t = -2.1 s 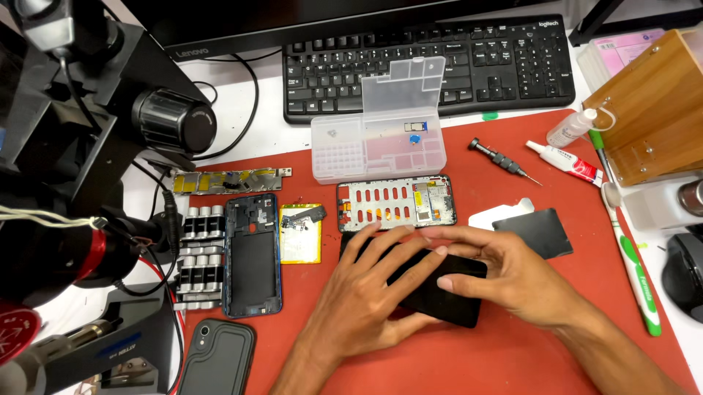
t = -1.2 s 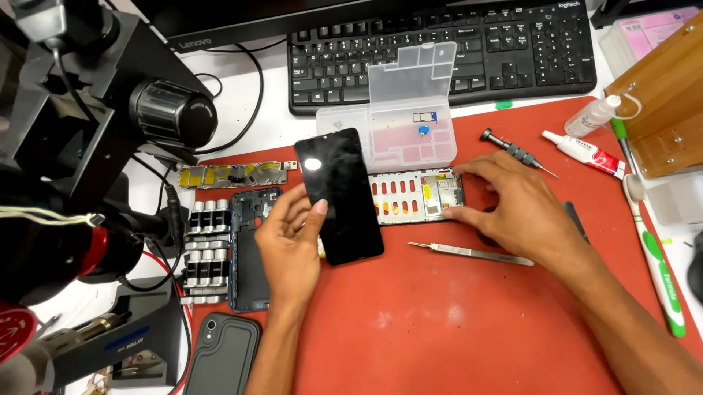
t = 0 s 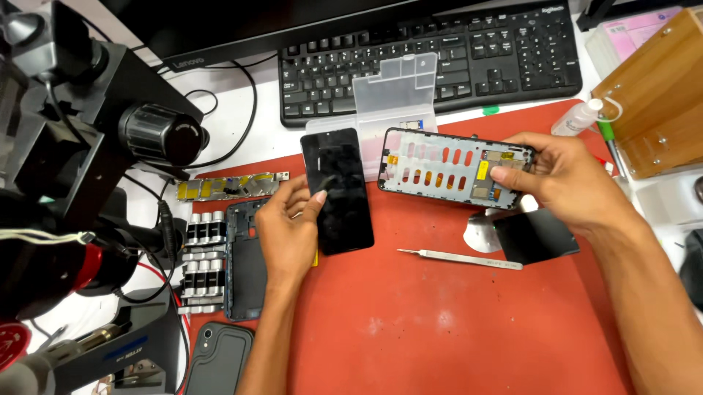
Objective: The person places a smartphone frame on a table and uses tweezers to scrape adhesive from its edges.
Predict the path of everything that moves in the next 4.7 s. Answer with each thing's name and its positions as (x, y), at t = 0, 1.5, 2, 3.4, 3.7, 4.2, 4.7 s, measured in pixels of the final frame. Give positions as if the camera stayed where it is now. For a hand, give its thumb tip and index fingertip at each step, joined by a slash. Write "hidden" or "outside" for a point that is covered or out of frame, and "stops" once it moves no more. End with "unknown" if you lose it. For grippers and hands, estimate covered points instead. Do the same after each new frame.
slotted silver smartphone frame: (458, 169) (397, 277) (422, 272) stops
metal tweezers: (461, 259) (482, 231) (489, 241) (482, 245) (480, 246) (482, 246) (473, 252)
left hand: (321, 195)/(316, 178) (403, 312)/(386, 244) (432, 310)/(415, 240) stops
right hand: (492, 172)/(488, 163) (464, 227)/(464, 220) (477, 242)/(474, 234) (480, 247)/(483, 241) (481, 247)/(485, 244) (481, 248)/(487, 244) (476, 253)/(478, 249)

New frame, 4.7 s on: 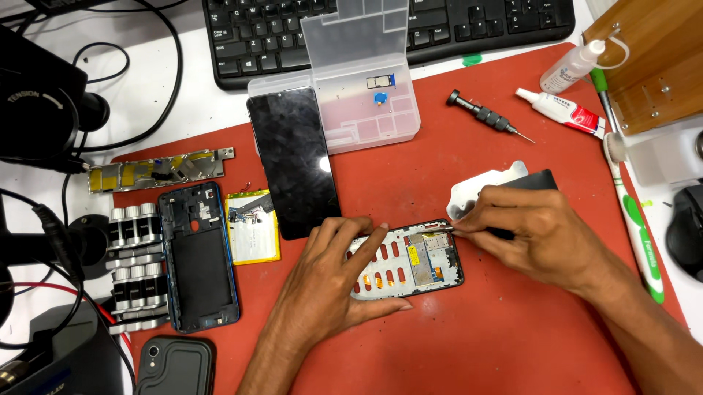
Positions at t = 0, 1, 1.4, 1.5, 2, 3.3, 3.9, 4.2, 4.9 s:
metal tweezers: (456, 229) (460, 222) (457, 222) (457, 224) (441, 260) (433, 230) (436, 226) (413, 231) (430, 227)
left hand: (410, 304)/(387, 229) (411, 299)/(386, 229) (411, 300)/(385, 228) (411, 299)/(385, 229) (402, 275)/(389, 249) (395, 316)/(354, 240) (396, 309)/(351, 239) stops
right hand: (461, 234)/(463, 228) (466, 219)/(475, 223) (469, 221)/(474, 227) (468, 223)/(475, 227) (445, 269)/(442, 258) (435, 233)/(440, 230) (441, 231)/(443, 223) (422, 232)/(419, 232) (435, 230)/(438, 227)

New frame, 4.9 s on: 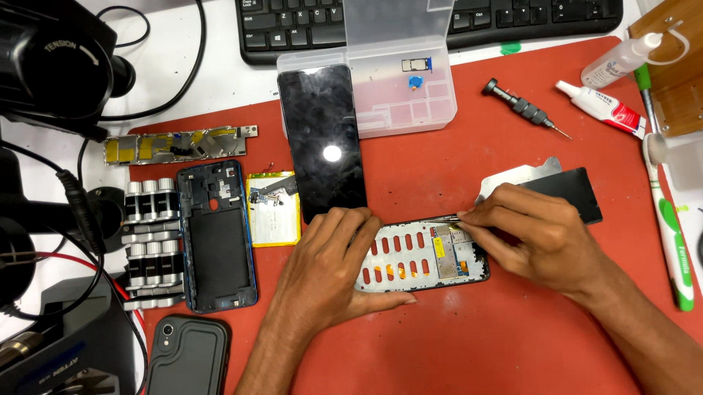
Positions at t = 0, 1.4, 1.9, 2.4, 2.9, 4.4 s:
metal tweezers: (459, 221) (449, 222) (451, 220) (438, 219) (425, 225) (454, 219)
left hand: (419, 299)/(378, 226) (420, 298)/(378, 225) (420, 297)/(378, 226) (419, 295)/(377, 227) (418, 295)/(376, 228) (381, 243)/(376, 233)
right hand: (465, 224)/(468, 220) (459, 221)/(462, 226) (461, 220)/(466, 225) (450, 220)/(450, 222) (449, 229)/(435, 223) (461, 219)/(465, 215)

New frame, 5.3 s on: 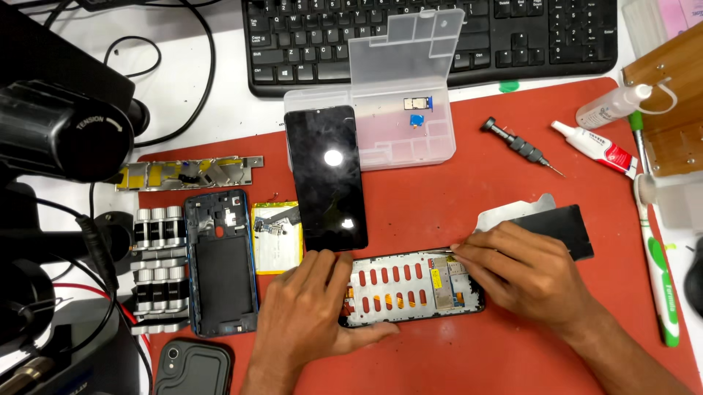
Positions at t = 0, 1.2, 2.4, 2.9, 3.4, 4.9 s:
metal tweezers: (453, 251) (428, 257) (412, 259) (402, 259) (393, 260) (404, 266)
left hand: (402, 325)/(342, 267) (397, 328)/(342, 265) (398, 328)/(345, 263) (399, 327)/(345, 264) (397, 327)/(343, 261) (398, 334)/(349, 250)
right hand: (461, 255)/(461, 249) (445, 262)/(437, 260) (424, 258)/(425, 262) (414, 262)/(411, 260) (410, 259)/(405, 261) (413, 267)/(411, 265)

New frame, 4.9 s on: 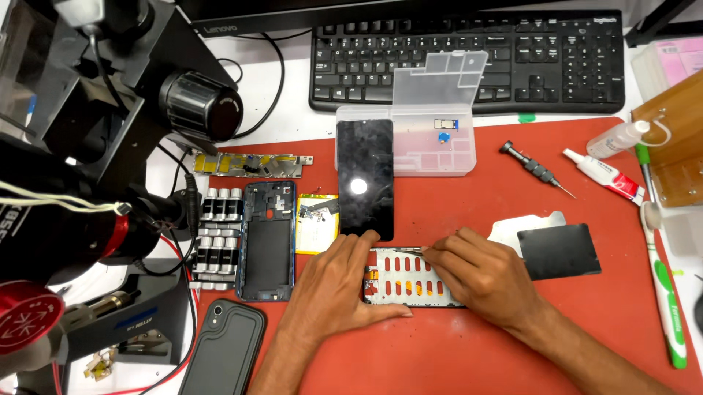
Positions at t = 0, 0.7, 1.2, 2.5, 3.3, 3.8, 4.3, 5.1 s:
slotted silver smartphone frame: (422, 278) (436, 277) stops
metal tweezers: (423, 252) (433, 250) (429, 248) (426, 246) (411, 248) (409, 246) (411, 246) (417, 254)
left hand: (412, 314)/(377, 237) (407, 308)/(378, 248) (406, 306)/(378, 251) (409, 307)/(381, 250) (409, 306)/(380, 252) (410, 307)/(382, 248) (413, 310)/(383, 267) (409, 312)/(380, 263)
right hand: (431, 254)/(429, 252) (443, 250)/(442, 250) (438, 249)/(440, 252) (432, 246)/(446, 260) (417, 247)/(429, 258) (429, 240)/(424, 251) (421, 237)/(433, 257) (440, 242)/(433, 258)

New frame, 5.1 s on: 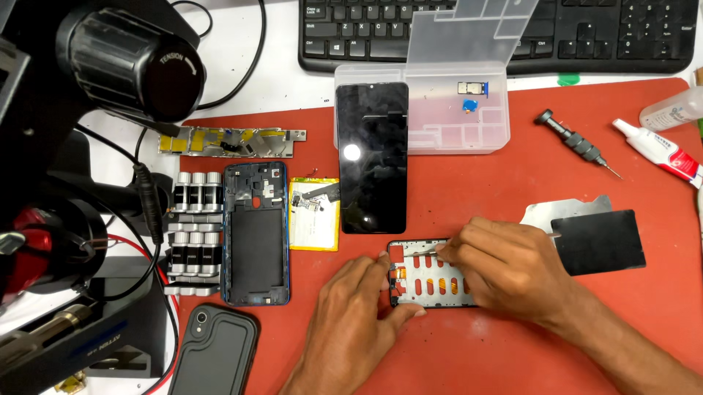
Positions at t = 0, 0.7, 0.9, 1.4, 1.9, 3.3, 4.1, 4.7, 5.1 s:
slotted silver smartphone frame: (455, 273) (456, 272) (456, 273) (454, 275) (464, 278) (465, 310) (454, 306) (457, 308) (467, 308)
metal tweezers: (435, 252) (439, 242) (438, 241) (438, 261) (444, 275) (452, 256) (448, 263) (446, 257) (483, 215)
left hand: (422, 312)/(389, 257) (422, 313)/(389, 253) (423, 315)/(389, 255) (407, 274)/(395, 247) (377, 278)/(404, 281) (427, 323)/(400, 267) (428, 331)/(403, 263) (428, 327)/(405, 265) (426, 325)/(405, 265)
right hand: (464, 238)/(455, 257) (455, 239)/(452, 244) (452, 239)/(448, 242) (449, 254)/(452, 257) (455, 275)/(445, 266) (456, 261)/(441, 246) (454, 271)/(454, 258) (474, 265)/(449, 248) (467, 222)/(440, 231)

